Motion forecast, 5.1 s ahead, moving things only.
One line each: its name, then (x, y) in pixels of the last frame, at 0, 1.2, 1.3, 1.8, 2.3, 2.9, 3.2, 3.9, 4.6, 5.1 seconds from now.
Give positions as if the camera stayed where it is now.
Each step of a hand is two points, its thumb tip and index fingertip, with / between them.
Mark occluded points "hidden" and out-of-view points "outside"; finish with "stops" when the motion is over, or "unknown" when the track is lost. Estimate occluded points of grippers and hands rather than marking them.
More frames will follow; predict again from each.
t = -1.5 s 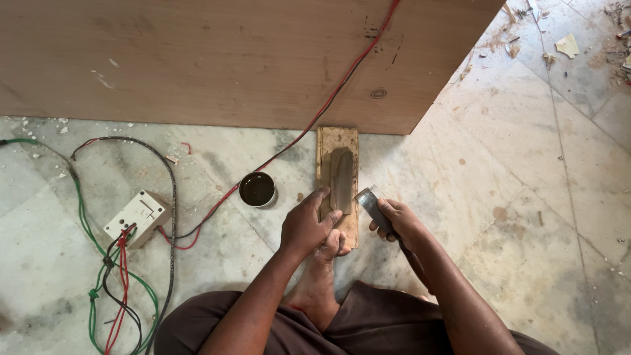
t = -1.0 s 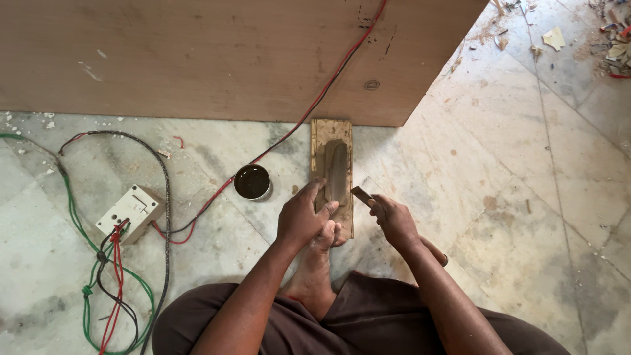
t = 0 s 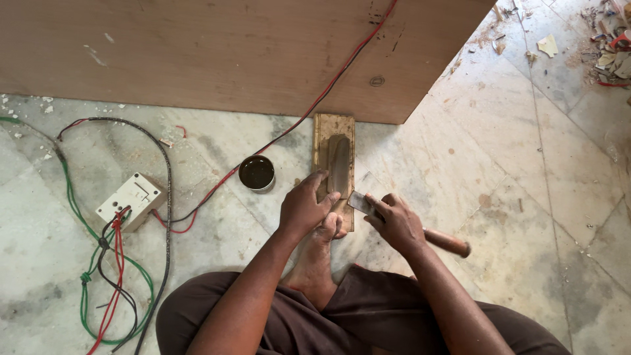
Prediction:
wide chisel with wooden handle: (407, 226) (405, 219) (404, 217) (411, 204) (391, 197) (330, 159) (326, 164) (408, 182) (424, 189) (402, 201)
left hand: (338, 195)/(324, 172) (336, 184)/(324, 167) (337, 184)/(325, 167) (339, 189)/(328, 172) (288, 147)/(274, 128) (247, 132)/(241, 126) (245, 132)/(239, 125) (318, 162)/(317, 153) (339, 197)/(326, 166) (340, 199)/(329, 171)
right hand: (366, 218)/(366, 196) (376, 196)/(383, 217) (373, 195)/(384, 215) (373, 192)/(390, 205) (369, 174)/(367, 167) (287, 178)/(282, 170) (284, 180)/(275, 170) (366, 181)/(369, 150) (381, 176)/(383, 153) (362, 188)/(370, 165)

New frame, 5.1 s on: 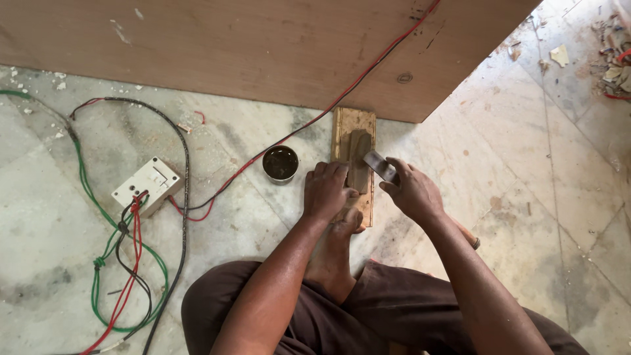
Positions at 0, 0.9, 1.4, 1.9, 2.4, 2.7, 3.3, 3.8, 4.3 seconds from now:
wide chisel with wooden handle: (421, 199) (429, 172) (427, 167) (425, 171) (426, 168) (426, 196) (418, 180) (427, 176) (425, 174)
left hand: (356, 194)/(347, 166) (355, 182)/(351, 161) (360, 174)/(366, 161) (365, 179)/(364, 155) (375, 177)/(365, 155) (368, 205)/(363, 173) (372, 199)/(359, 160) (382, 199)/(365, 156) (387, 197)/(367, 145)
right hand: (382, 184)/(389, 162) (381, 167)/(374, 152) (370, 157)/(369, 147) (370, 160)/(369, 149) (371, 155)/(371, 147) (370, 180)/(370, 173) (367, 172)/(370, 169) (378, 167)/(378, 166) (374, 163)/(377, 159)

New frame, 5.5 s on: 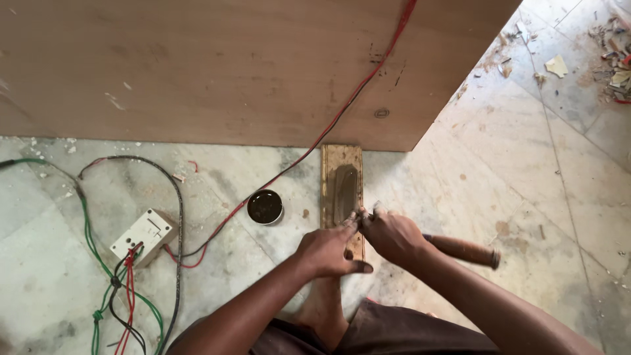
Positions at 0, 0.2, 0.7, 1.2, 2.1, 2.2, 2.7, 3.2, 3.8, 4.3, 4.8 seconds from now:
wide chisel with wooden handle: (423, 240) (421, 203) (420, 202) (420, 203) (424, 212) (420, 209) (423, 215) (419, 204) (425, 228) (424, 230) (426, 234)
left hand: (374, 273)/(356, 211) (377, 239)/(359, 182) (375, 235)/(357, 183) (373, 236)/(358, 180) (366, 246)/(358, 184) (371, 236)/(359, 178) (375, 244)/(361, 185) (374, 233)/(357, 179) (372, 260)/(353, 200) (373, 268)/(353, 204) (372, 277)/(354, 215)
right hand: (369, 227)/(368, 213) (372, 198)/(373, 195) (369, 196)/(372, 192) (371, 195)/(373, 195) (371, 202)/(372, 196) (371, 198)/(372, 195) (374, 203)/(375, 200) (372, 192)/(372, 186) (367, 214)/(367, 211) (364, 223)/(364, 218) (370, 228)/(367, 224)

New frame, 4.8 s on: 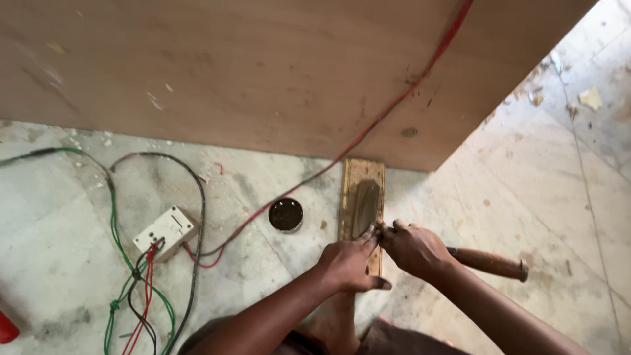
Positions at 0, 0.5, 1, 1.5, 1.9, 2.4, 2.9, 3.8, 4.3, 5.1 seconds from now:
wide chisel with wooden handle: (447, 251) (448, 253) (442, 252) (444, 252) (442, 259) (439, 253) (441, 268) (453, 221) (410, 277) (397, 274)
left hand: (388, 290)/(374, 226) (386, 285)/(371, 224) (385, 282)/(373, 214) (380, 286)/(368, 226) (367, 288)/(360, 245) (384, 286)/(369, 223) (372, 293)/(368, 237) (390, 220)/(388, 180) (390, 238)/(387, 235) (381, 237)/(379, 235)
right hand: (389, 240)/(386, 235) (386, 238)/(386, 231) (382, 234)/(382, 226) (384, 236)/(384, 234) (381, 241)/(382, 238) (382, 238)/(379, 236) (380, 243)/(378, 234) (396, 196)/(398, 184) (420, 232)/(393, 243) (416, 233)/(386, 243)

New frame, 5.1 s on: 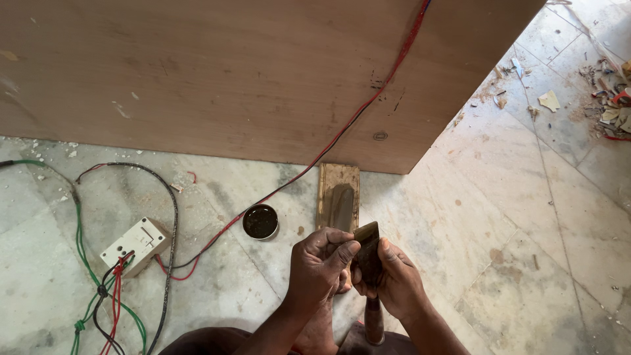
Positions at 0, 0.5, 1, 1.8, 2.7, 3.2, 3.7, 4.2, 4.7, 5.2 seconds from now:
wide chisel with wooden handle: (371, 281) (374, 275) (368, 263) (382, 276) (381, 278) (380, 278) (383, 275) (387, 271) (396, 265) (394, 264)
left hand: (354, 245)/(352, 243) (345, 234)/(347, 242) (344, 233)/(341, 243) (312, 232)/(364, 238) (300, 230)/(372, 230) (300, 232)/(370, 228) (295, 226)/(367, 227) (291, 219)/(362, 223) (321, 234)/(320, 209) (315, 236)/(317, 214)
right hand: (389, 241)/(360, 251) (384, 242)/(357, 246) (376, 246)/(361, 256) (394, 236)/(364, 245) (388, 240)/(359, 248) (388, 240)/(360, 252) (394, 235)/(366, 247) (401, 231)/(375, 245) (412, 221)/(390, 234) (408, 221)/(384, 234)

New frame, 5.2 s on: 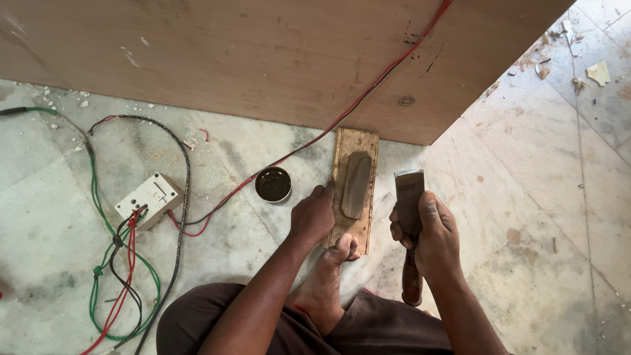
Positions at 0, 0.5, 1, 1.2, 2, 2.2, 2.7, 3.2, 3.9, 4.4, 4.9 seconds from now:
wide chisel with wooden handle: (411, 238) (411, 237) (411, 238) (411, 237) (404, 237) (404, 243) (339, 194) (334, 188) (409, 227) (423, 240) (417, 237)
left hand: (326, 203)/(330, 180) (333, 203)/(327, 195) (332, 215)/(324, 214) (330, 215)/(326, 214) (328, 215)/(319, 208) (281, 169)/(276, 162) (252, 148)/(248, 144) (256, 149)/(249, 144) (320, 177)/(319, 174) (332, 189)/(327, 186) (332, 190)/(327, 189)
right hand: (432, 192)/(403, 206) (431, 192)/(404, 204) (431, 192)/(403, 204) (431, 192)/(403, 202) (411, 197)/(394, 208) (360, 212)/(364, 203) (294, 195)/(292, 182) (289, 191)/(293, 178) (369, 216)/(375, 190) (384, 216)/(388, 202) (384, 211)/(383, 200)

